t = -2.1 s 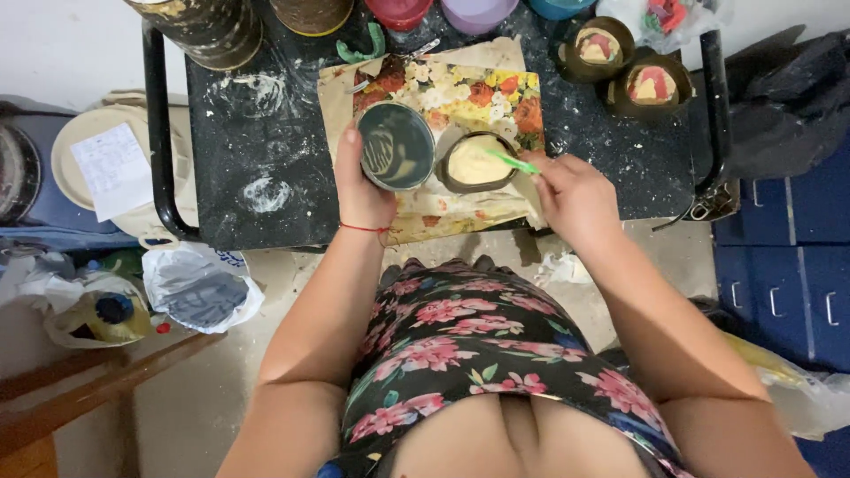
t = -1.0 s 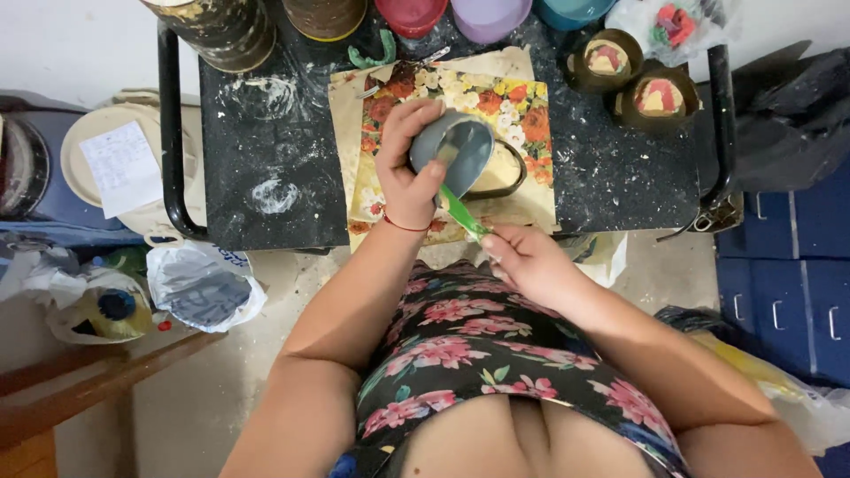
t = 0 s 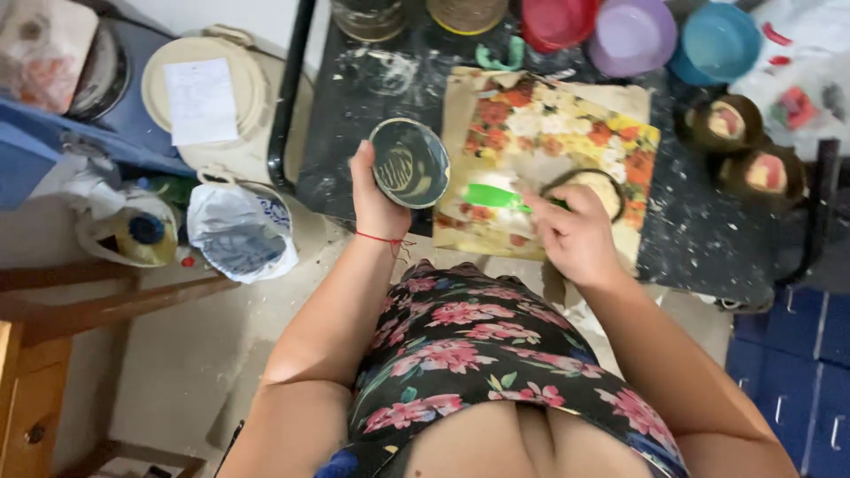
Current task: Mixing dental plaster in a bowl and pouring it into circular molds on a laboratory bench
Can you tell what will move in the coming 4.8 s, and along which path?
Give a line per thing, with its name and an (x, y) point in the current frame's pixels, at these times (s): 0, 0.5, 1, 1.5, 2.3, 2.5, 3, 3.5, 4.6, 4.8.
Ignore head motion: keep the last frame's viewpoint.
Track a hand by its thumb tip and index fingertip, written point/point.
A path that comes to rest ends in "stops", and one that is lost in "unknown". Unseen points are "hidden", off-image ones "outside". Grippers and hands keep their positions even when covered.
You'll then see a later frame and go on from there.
dark gray-green mixing bowl: (409, 163) (392, 127) stops
green plastic spatula: (507, 199) (434, 89) (389, 112) stops
left hand: (364, 148)/(387, 137) (376, 153)/(362, 127) (378, 195)/(375, 184) (546, 208)/(530, 184) (561, 194)/(544, 187) (566, 191)/(551, 185) (567, 197)/(551, 188) stops
right hand: (540, 214)/(525, 199) (439, 122)/(437, 120) (469, 150)/(461, 147) (638, 212)/(646, 212) (612, 217)/(606, 211) (620, 214)/(613, 212) (624, 216)/(618, 215) (626, 219)/(620, 216) stops

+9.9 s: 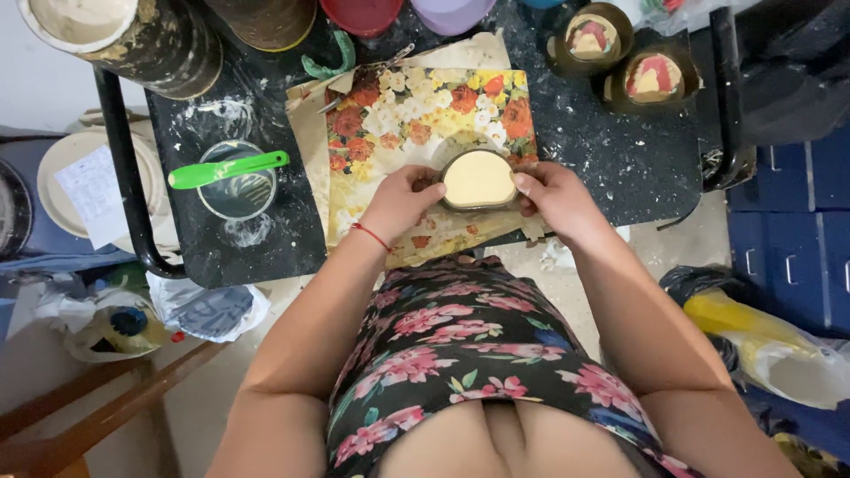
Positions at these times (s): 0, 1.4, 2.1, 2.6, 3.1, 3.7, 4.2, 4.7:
metal mold filled with cream plaster: (478, 179) (459, 195) stops
left hand: (447, 189)/(435, 178) (405, 224)/(391, 197) (296, 234)/(212, 146) (286, 198)/(211, 136) (286, 197)/(222, 133) (287, 199)/(220, 132) (292, 196)/(213, 133) (281, 190)/(215, 135)
right hand: (518, 176)/(519, 172) (490, 162)/(517, 186) (298, 214)/(286, 207) (285, 208)/(268, 205) (419, 237)/(396, 218) (561, 189)/(492, 165) (293, 211)/(256, 195) (295, 224)/(254, 191)

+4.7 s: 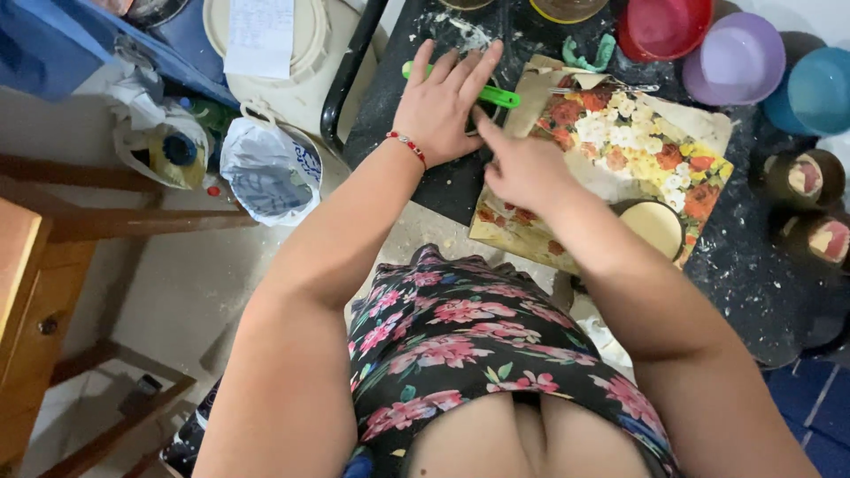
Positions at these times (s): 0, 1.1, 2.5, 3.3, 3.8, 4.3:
left hand: (486, 127)/(498, 48) (615, 222)/(599, 205) (614, 218)/(600, 206) (621, 215)/(603, 202) (632, 223)/(612, 207) (622, 219)/(605, 204)
right hand: (488, 164)/(472, 114) (669, 248)/(661, 246) (678, 251)/(669, 248) (679, 250)/(668, 248) (683, 253)/(676, 247) (682, 251)/(675, 246)

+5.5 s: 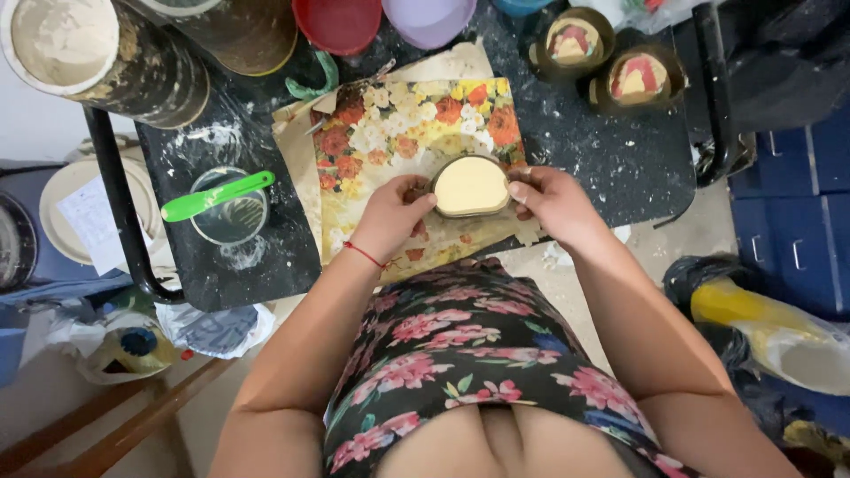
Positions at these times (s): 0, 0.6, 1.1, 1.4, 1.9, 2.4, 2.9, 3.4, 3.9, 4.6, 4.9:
metal mold filled with cream plaster: (470, 186) (470, 185) (470, 185) (470, 188) (469, 188) (466, 190) (462, 189) (408, 226) stops
left hand: (434, 196)/(425, 188) (434, 195)/(425, 185) (434, 194)/(424, 184) (435, 197)/(425, 187) (433, 197)/(424, 189) (438, 200)/(423, 189) (430, 199)/(413, 183) (326, 254)/(305, 223) (291, 241)/(196, 160) (279, 218)/(221, 158) (275, 213)/(214, 162)
right hand: (513, 184)/(512, 177) (514, 183)/(515, 175) (513, 184)/(512, 176) (510, 183)/(510, 177) (506, 181)/(507, 176) (508, 182)/(506, 179) (502, 184)/(503, 181) (444, 146)/(476, 156) (282, 224)/(263, 220) (325, 207)/(313, 209) (458, 223)/(430, 231)

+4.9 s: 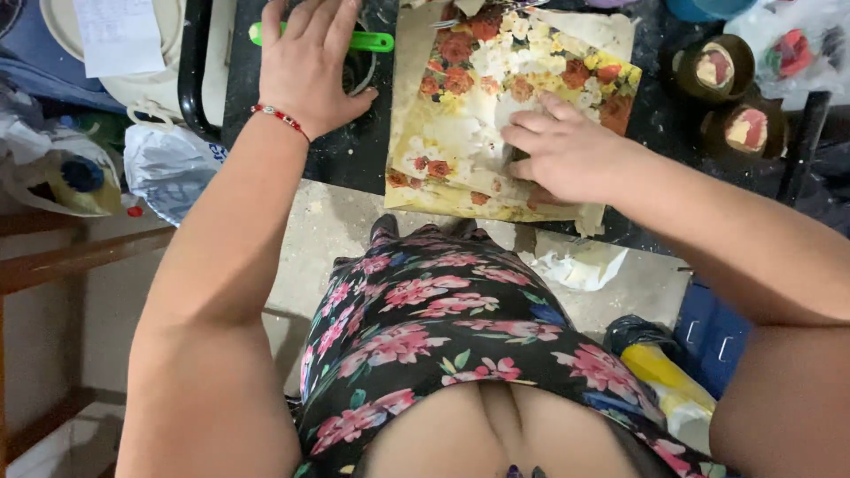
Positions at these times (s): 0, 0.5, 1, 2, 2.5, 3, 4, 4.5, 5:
metal mold filled with cream plaster: (561, 149) (561, 149) (561, 149) (588, 150) (587, 154) (578, 153) (574, 157) (565, 157) (555, 159)
left hand: (370, 87)/outside (380, 104)/outside (385, 113)/outside (529, 148)/(513, 134) (535, 150)/(521, 136) (537, 151)/(519, 137) (539, 153)/(523, 139) (534, 152)/(517, 134) (434, 156)/(420, 118)
right hand: (554, 181)/(517, 178) (408, 119)/(385, 81) (503, 120)/(481, 70) (594, 173)/(590, 167) (603, 175)/(598, 170) (597, 174)/(595, 168) (603, 173)/(597, 166) (595, 172)/(589, 171) (563, 103)/(577, 131)

